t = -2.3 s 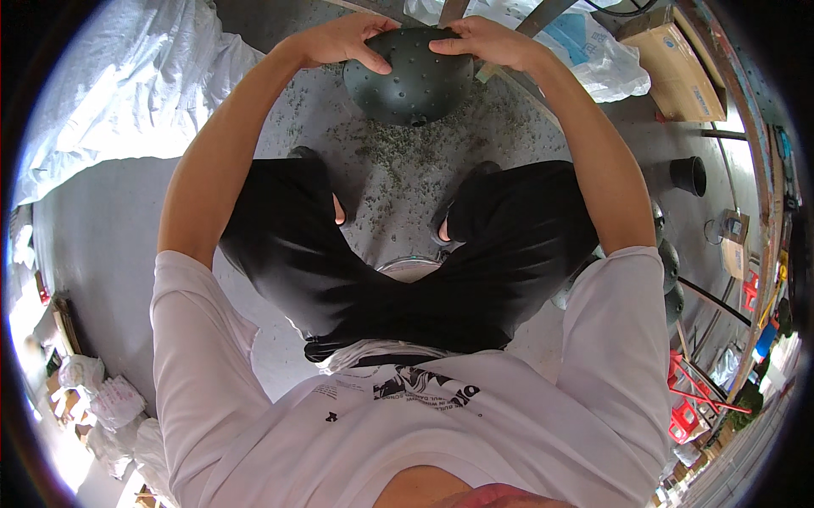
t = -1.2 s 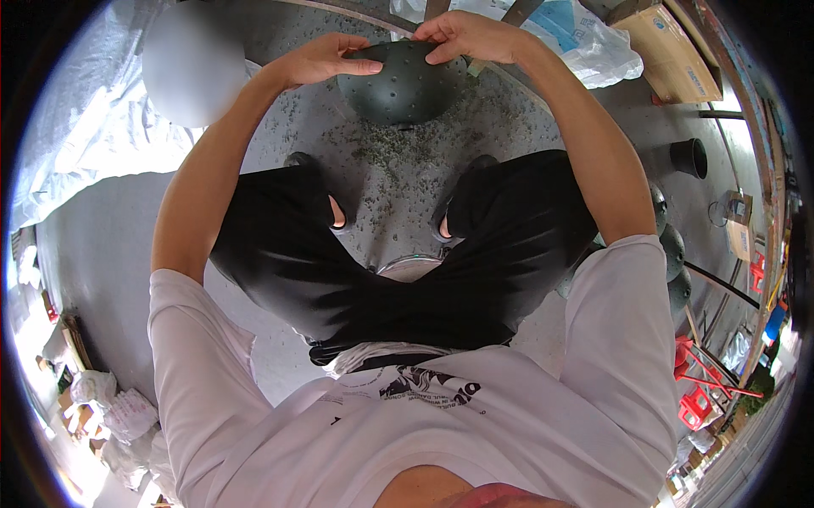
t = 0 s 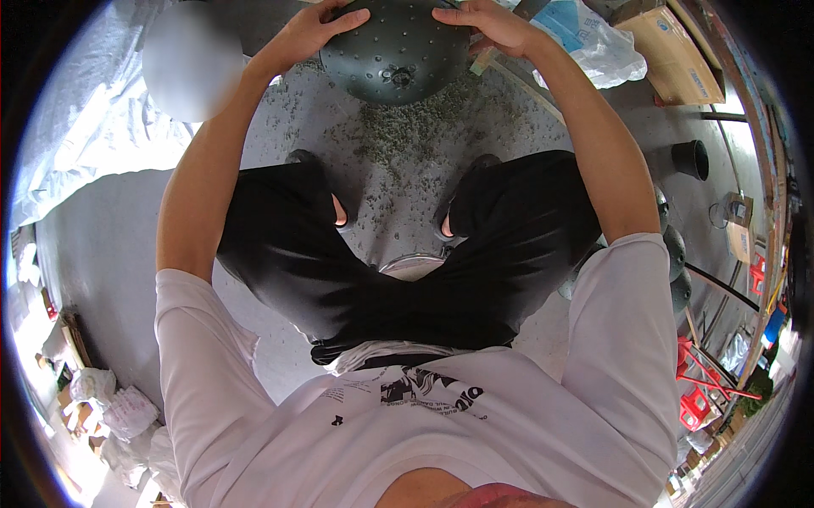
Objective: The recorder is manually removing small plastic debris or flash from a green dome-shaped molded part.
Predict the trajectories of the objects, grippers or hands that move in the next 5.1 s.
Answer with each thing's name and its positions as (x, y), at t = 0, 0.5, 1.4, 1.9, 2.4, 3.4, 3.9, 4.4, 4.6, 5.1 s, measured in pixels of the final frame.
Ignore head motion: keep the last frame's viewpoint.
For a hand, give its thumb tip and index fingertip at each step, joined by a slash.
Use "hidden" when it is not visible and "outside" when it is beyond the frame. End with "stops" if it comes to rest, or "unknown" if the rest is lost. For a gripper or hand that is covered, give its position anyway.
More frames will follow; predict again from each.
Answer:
green dome-shaped molded part: (396, 46) (395, 43) (396, 44) (391, 45) (401, 44) (383, 77) (396, 81) (393, 65) (399, 56) (400, 48)
left hand: (373, 8)/(356, 10) (371, 1)/(356, 6) outside/(357, 6) outside/(354, 9) outside/(363, 2) (362, 33)/(369, 43) (375, 51)/(367, 60) (374, 30)/(369, 35) (370, 30)/(361, 27) (378, 18)/(359, 9)
right hand: (432, 10)/(441, 28) (434, 0)/(444, 20) (434, 0)/(443, 19) (433, 0)/(442, 18) outside/(443, 14) (443, 57)/(430, 42) (429, 49)/(420, 35) (438, 47)/(434, 44) (437, 33)/(435, 34) (438, 12)/(445, 28)

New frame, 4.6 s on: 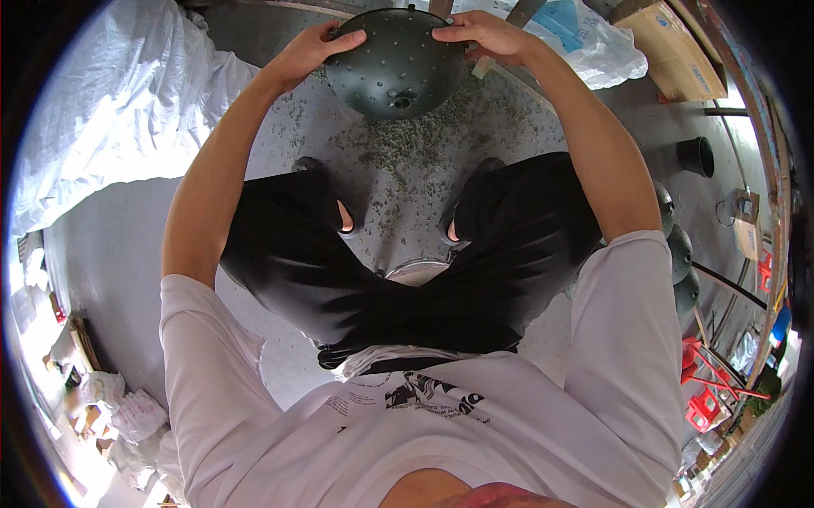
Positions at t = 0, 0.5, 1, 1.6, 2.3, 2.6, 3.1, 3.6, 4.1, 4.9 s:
green dome-shaped molded part: (394, 63) (395, 55) (392, 50) (393, 49) (391, 50) (391, 47) (388, 48) (398, 51) (396, 74) (379, 67)
left hand: (364, 40)/(356, 35) (371, 27)/(353, 18) (369, 18)/(350, 15) (372, 13)/(355, 14) (369, 14)/(352, 14) (368, 14)/(354, 17) (365, 7)/(351, 11) (367, 41)/(355, 23) (368, 47)/(372, 34) (323, 34)/(339, 35)
right hand: (431, 38)/(430, 39) (430, 18)/(439, 33) (429, 8)/(442, 25) (432, 2)/(448, 23) (428, 1)/(439, 20) (428, 2)/(435, 19) outside/(434, 13) (424, 18)/(438, 21) (414, 53)/(425, 35) (439, 22)/(425, 39)

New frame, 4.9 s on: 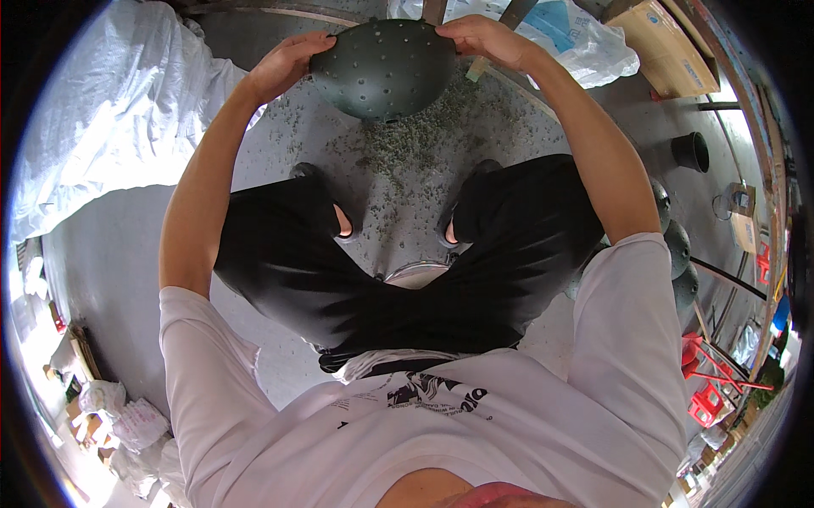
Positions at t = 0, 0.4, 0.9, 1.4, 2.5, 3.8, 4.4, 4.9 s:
green dome-shaped molded part: (383, 70) (398, 77) (394, 69) (391, 62) (395, 54) (394, 54) (395, 53) (396, 38)
left hand: (328, 37)/(343, 39) (363, 66)/(358, 59) (378, 65)/(372, 42) (372, 40)/(361, 27) (370, 10)/(360, 14) (372, 9)/(360, 12) (372, 9)/(362, 16) outside
right hand: (441, 26)/(427, 42) (419, 36)/(419, 44) (414, 52)/(418, 38) (424, 43)/(426, 33) (423, 12)/(431, 25) (423, 9)/(429, 21) (422, 11)/(432, 26) outside/(435, 10)

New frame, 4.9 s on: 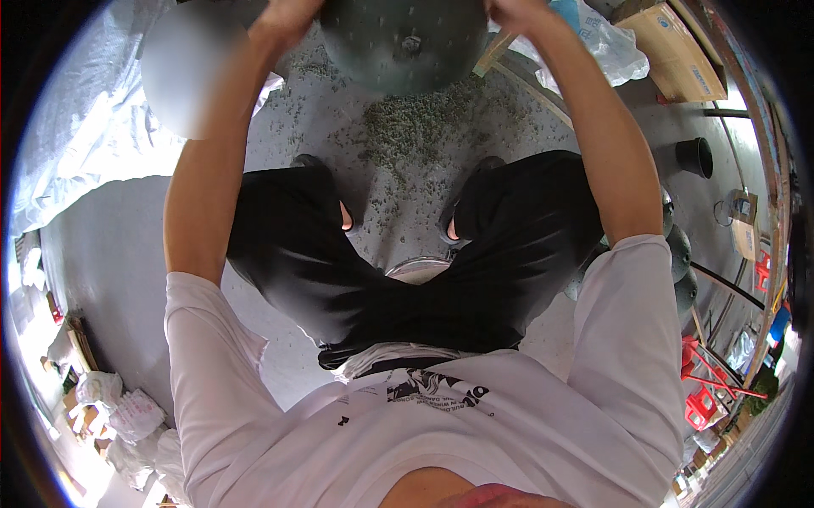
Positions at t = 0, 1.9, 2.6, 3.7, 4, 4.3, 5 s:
green dome-shaped molded part: (403, 33) (372, 78) (391, 69) (405, 67) (410, 73) stops
left hand: outside (310, 28)/(318, 45) (332, 25)/(342, 38) (339, 53)/(349, 39) (334, 88)/(354, 62) (343, 82)/(356, 63) (353, 62)/(344, 68)
right hand: outside/(444, 5) (429, 76)/(423, 54) (444, 59)/(441, 47) (465, 41)/(460, 26) (467, 62)/(463, 42) (469, 64)/(466, 45) (465, 49)/(462, 31)

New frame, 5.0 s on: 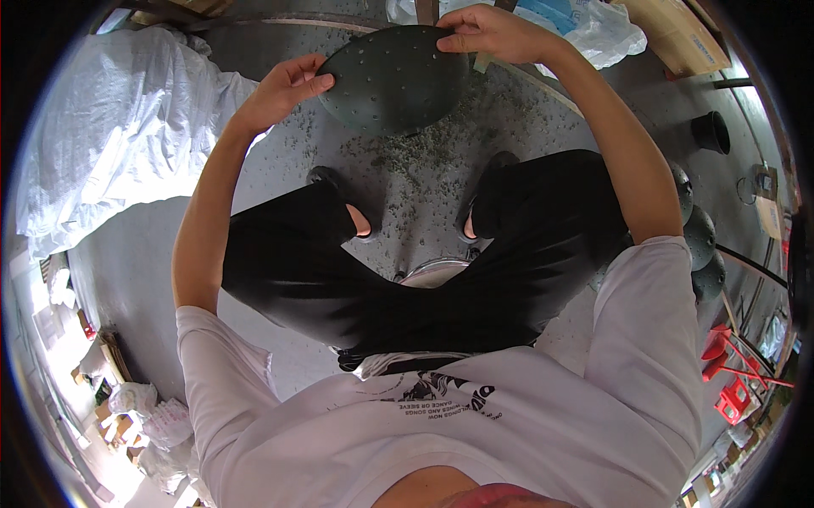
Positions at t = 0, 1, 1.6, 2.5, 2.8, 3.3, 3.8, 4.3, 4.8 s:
green dome-shaped molded part: (393, 80) (397, 84) (401, 87) (389, 66) (384, 65) (377, 62) stops
left hand: (334, 78)/(329, 83) (358, 95)/(351, 68) (369, 113)/(356, 44) (359, 70)/(343, 29) (351, 53)/(339, 25) (338, 42)/(329, 23) (341, 39)/(331, 21) stops
right hand: (435, 47)/(436, 29) (430, 48)/(438, 42) (428, 36)/(435, 40) (415, 44)/(426, 16) (408, 39)/(421, 11) (392, 26)/(417, 9) (391, 21)/(418, 7) stops

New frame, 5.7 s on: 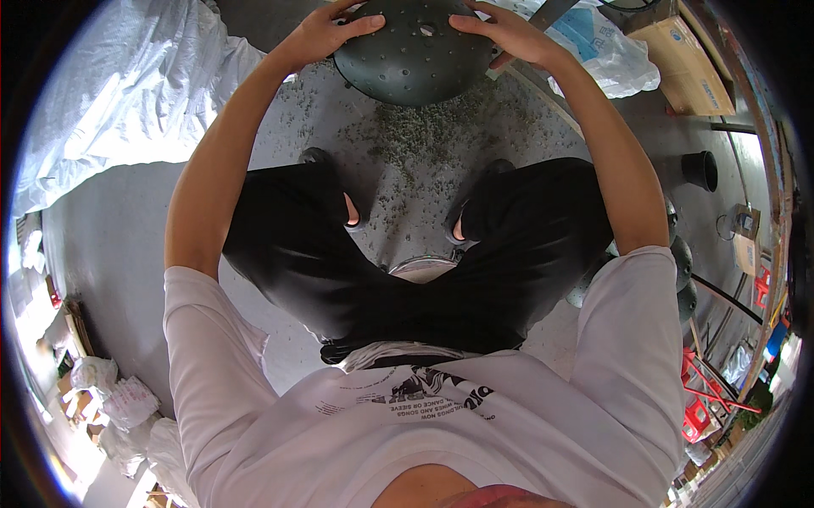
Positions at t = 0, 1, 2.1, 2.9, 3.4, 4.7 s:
green dome-shaped molded part: (412, 47) (413, 45) (416, 47) (422, 65) (420, 75) (416, 67)
left hand: (384, 17)/outside (380, 17)/(374, 0) (380, 14)/(370, 1) (393, 51)/(384, 14) (402, 50)/(379, 27) (374, 61)/(353, 30)

